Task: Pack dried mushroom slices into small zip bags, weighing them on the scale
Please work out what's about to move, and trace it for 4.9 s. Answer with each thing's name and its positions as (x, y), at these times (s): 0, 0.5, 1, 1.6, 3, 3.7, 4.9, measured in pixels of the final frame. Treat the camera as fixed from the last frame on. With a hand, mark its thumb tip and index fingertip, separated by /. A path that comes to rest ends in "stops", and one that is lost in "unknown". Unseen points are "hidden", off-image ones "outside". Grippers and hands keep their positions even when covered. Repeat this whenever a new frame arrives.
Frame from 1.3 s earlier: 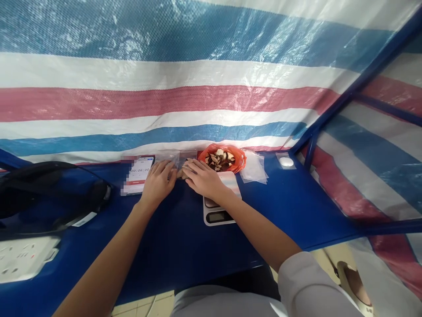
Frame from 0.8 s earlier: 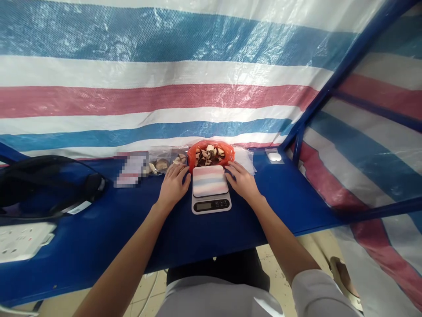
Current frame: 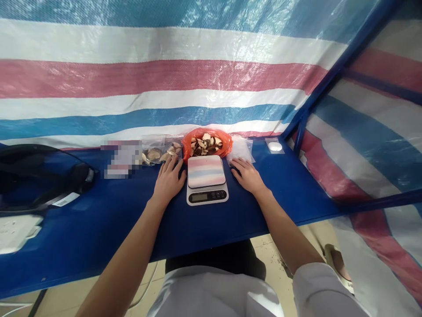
small clear zip bag: (241, 151) (241, 151) (241, 151) (239, 149) (238, 151) (208, 160) (201, 162)
left hand: (184, 171)/(183, 160) (184, 171)/(184, 160) (183, 175)/(184, 167) (183, 176)/(184, 167) (184, 162)/(187, 159) (205, 146)/(211, 145) (196, 148)/(196, 150)
right hand: (233, 170)/(229, 162) (233, 170)/(229, 162) (235, 161)/(232, 154) (232, 159)/(230, 153) (245, 151)/(242, 152) (222, 151)/(217, 153) (203, 141)/(202, 143)

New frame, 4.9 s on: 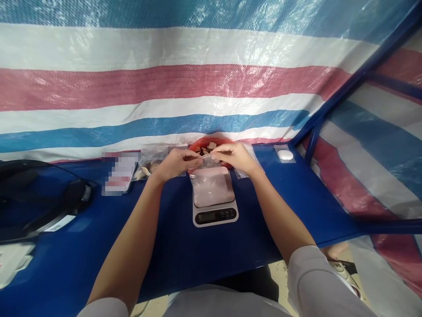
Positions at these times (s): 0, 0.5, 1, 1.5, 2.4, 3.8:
small clear zip bag: (210, 179) (203, 178) (199, 175) (204, 177) (210, 170) (209, 168)
left hand: (204, 162)/(203, 163) (200, 155)/(197, 153) (203, 151)/(202, 163) (209, 156)/(205, 166) (220, 166)/(210, 146) (220, 170)/(213, 149)
right hand: (212, 155)/(210, 156) (209, 157)/(205, 159) (206, 160)/(202, 160) (207, 161)/(209, 167) (217, 156)/(218, 163) (212, 161)/(211, 165)

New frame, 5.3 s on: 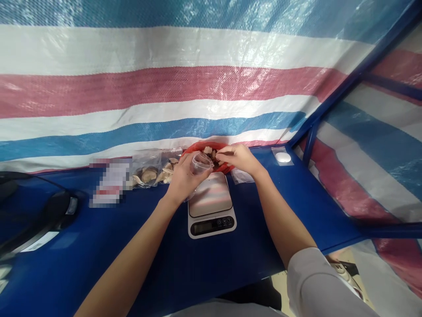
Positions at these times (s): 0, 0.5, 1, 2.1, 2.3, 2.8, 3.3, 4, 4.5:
small clear zip bag: (197, 173) (181, 170) (180, 169) (183, 169) (183, 169) (184, 169) (191, 175) (192, 176) (187, 171)
dried mushroom slice: hidden hidden hidden (206, 150) (205, 152) (206, 149) (200, 160) hidden hidden
left hand: (212, 169)/(206, 156) (198, 161)/(191, 151) (195, 161)/(189, 149) (198, 163)/(192, 150) (198, 162)/(192, 150) (199, 164)/(194, 150) (209, 171)/(207, 157) (210, 171)/(207, 155) (202, 167)/(198, 152)
right hand: (216, 157)/(215, 161) (215, 154)/(211, 154) (206, 156)/(201, 149) (207, 155)/(207, 152) (207, 156)/(204, 148) (209, 152)/(205, 146) (205, 162)/(198, 162) (204, 165)/(194, 163) (221, 161)/(217, 164)

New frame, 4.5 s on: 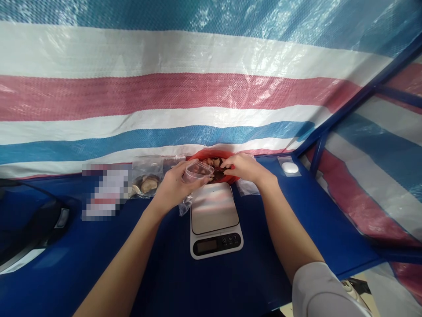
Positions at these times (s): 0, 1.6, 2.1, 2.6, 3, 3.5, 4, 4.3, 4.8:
small clear zip bag: (193, 182) (200, 188) (197, 190) (189, 184) stops
left hand: (209, 179)/(204, 161) (217, 185)/(212, 166) (216, 185)/(214, 171) (207, 178)/(200, 163) (202, 177)/(195, 164) stops
right hand: (227, 171)/(223, 174) (222, 173)/(214, 175) (208, 180)/(204, 185) unknown

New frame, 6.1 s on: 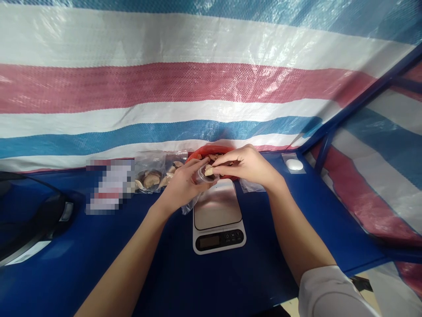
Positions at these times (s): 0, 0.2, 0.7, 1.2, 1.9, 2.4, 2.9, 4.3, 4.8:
small clear zip bag: (198, 187) (199, 186) (199, 187) (198, 186) (200, 187) (209, 185) (215, 196) (224, 199) (218, 194)
left hand: (219, 183)/(214, 158) (219, 183)/(214, 157) (219, 182)/(216, 162) (218, 181)/(212, 157) (219, 180)/(214, 154) (213, 175)/(209, 159) (217, 178)/(217, 177) (209, 206)/(208, 182) (188, 213)/(189, 195)
right hand: (213, 172)/(209, 173) (210, 171)/(209, 174) (205, 172)/(203, 174) (208, 173)/(203, 173) (208, 176)/(206, 177) (221, 173)/(215, 173) (231, 177)/(224, 176) (243, 191)/(240, 185) (248, 201)/(243, 190)

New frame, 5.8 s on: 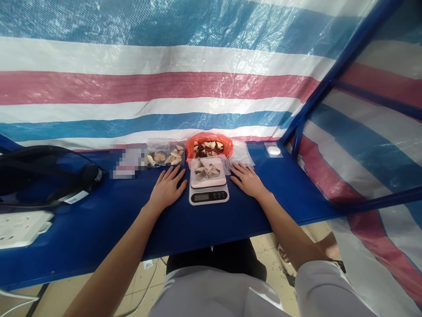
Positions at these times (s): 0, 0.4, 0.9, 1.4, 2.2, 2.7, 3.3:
small clear zip bag: (209, 169) (209, 169) (210, 170) (210, 170) (208, 163) (207, 158) (209, 166)
left hand: (185, 181)/(185, 170) (185, 179)/(185, 171) (197, 169)/(199, 160) (199, 171)/(202, 164) (212, 149)/(213, 151) (202, 143)/(203, 151) (203, 145)/(202, 151)
right hand: (231, 177)/(229, 168) (232, 174)/(229, 167) (226, 160)/(226, 159) (221, 164)/(223, 160) (216, 148)/(213, 146) (223, 142)/(223, 140) (218, 144)/(216, 147)

